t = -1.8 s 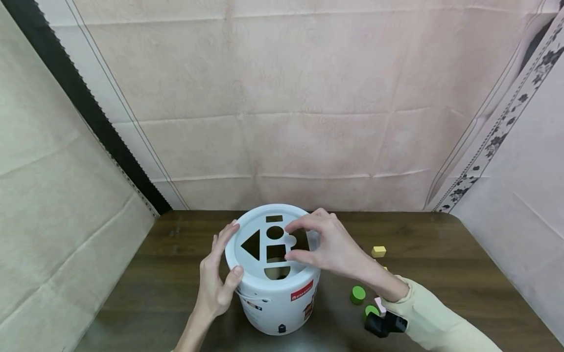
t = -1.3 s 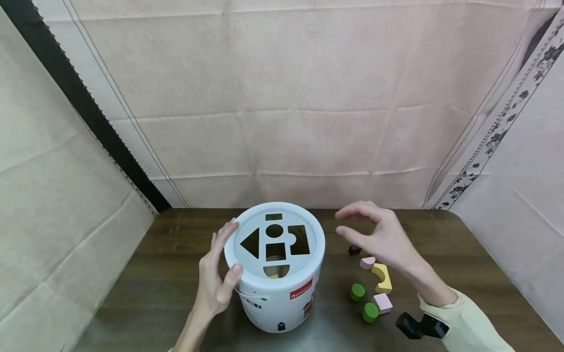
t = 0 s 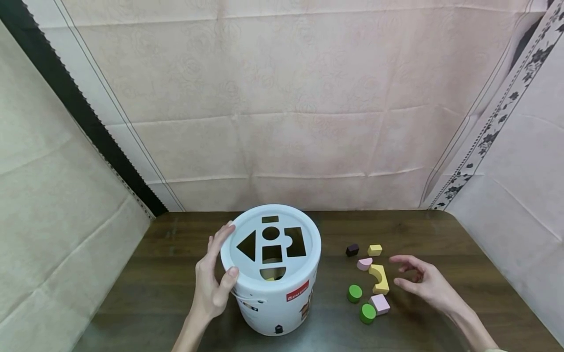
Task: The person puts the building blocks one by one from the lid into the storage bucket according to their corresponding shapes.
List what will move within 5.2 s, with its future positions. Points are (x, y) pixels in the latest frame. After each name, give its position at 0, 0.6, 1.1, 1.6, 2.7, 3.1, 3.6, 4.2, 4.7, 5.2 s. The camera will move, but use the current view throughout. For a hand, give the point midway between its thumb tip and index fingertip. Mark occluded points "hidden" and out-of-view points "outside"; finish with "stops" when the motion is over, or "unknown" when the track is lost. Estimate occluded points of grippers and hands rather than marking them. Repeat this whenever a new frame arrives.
yellow arch block: (382, 279) (382, 279) (382, 279) (382, 278) (382, 270) (376, 262) (365, 255) (353, 242) (335, 231) (308, 230)
right hand: (391, 271) (385, 276) (383, 278) (382, 279) (382, 269) (378, 262) (369, 254) (356, 243) (340, 232) (314, 229)

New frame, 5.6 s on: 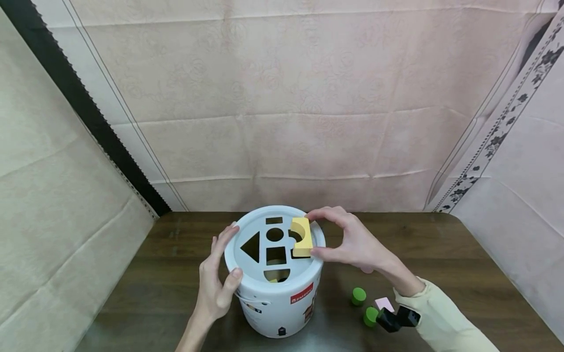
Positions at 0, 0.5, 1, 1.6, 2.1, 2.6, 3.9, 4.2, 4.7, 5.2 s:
small yellow rectangular block: (379, 252) (379, 252) (379, 252) (379, 252) (379, 252) (379, 252) (378, 253) (378, 251) (371, 241) (360, 234)
right hand: (308, 236) (309, 232) (353, 228) (391, 240) (389, 249) (385, 251) (382, 253) (382, 251) (375, 243) (364, 236)

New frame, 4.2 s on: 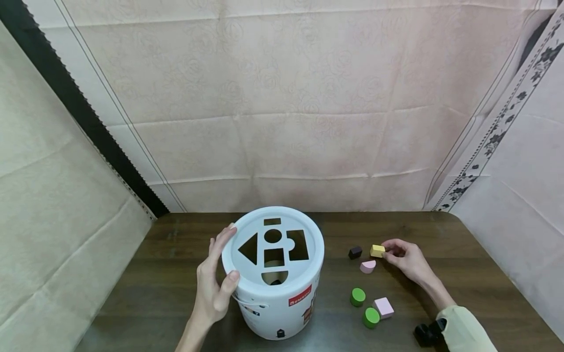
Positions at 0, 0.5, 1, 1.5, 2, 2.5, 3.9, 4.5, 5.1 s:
small yellow rectangular block: (377, 251) (370, 241) (359, 234) (347, 228) (328, 215) (306, 212) (270, 219) hidden hidden
right hand: (381, 251) (374, 243) (363, 236) (351, 229) (333, 217) (310, 213) (276, 216) (331, 208) (371, 243)

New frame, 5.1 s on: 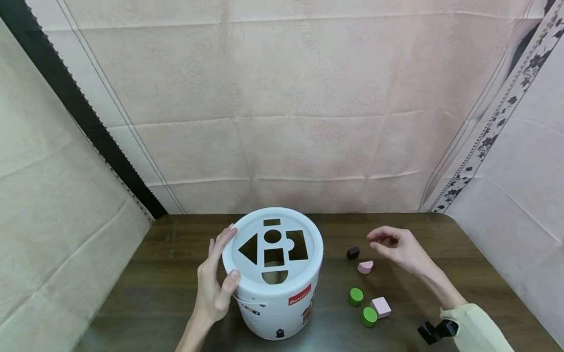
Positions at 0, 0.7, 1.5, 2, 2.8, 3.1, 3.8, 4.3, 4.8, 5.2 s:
pink cube block: (381, 307) (381, 307) (381, 307) (381, 307) (382, 305) (382, 299) (380, 286) (373, 280) (365, 267) (355, 255)
right hand: (368, 243) (389, 296) (384, 305) (383, 307) (384, 305) (385, 299) (383, 285) (376, 278) (368, 266) (359, 254)

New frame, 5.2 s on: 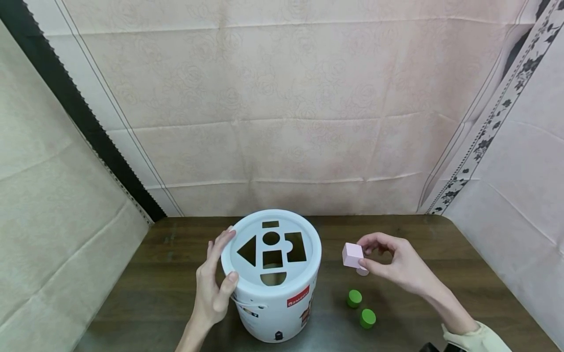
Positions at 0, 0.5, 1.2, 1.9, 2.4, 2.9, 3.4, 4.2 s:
pink cube block: (352, 255) (343, 246) (322, 241) (293, 246) (277, 251) (274, 255) hidden hidden
right hand: (358, 255) (350, 246) (326, 242) (297, 247) (281, 251) (279, 253) (330, 226) (371, 254)

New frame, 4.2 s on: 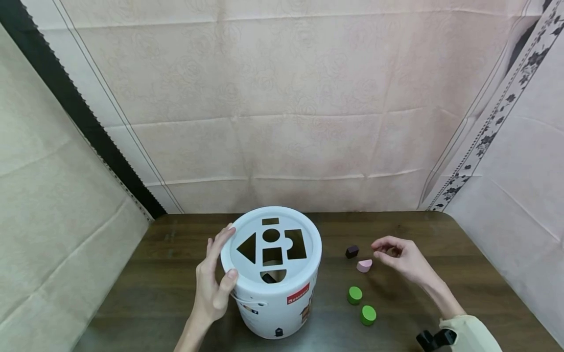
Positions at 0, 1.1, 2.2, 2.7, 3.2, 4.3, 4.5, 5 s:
pink semicircle block: (364, 265) (364, 265) (366, 265) (364, 263) (361, 258) (346, 247) (340, 246) (321, 251)
right hand: (371, 252) (364, 264) (365, 265) (363, 262) (360, 257) (348, 244) (343, 243) (325, 247)

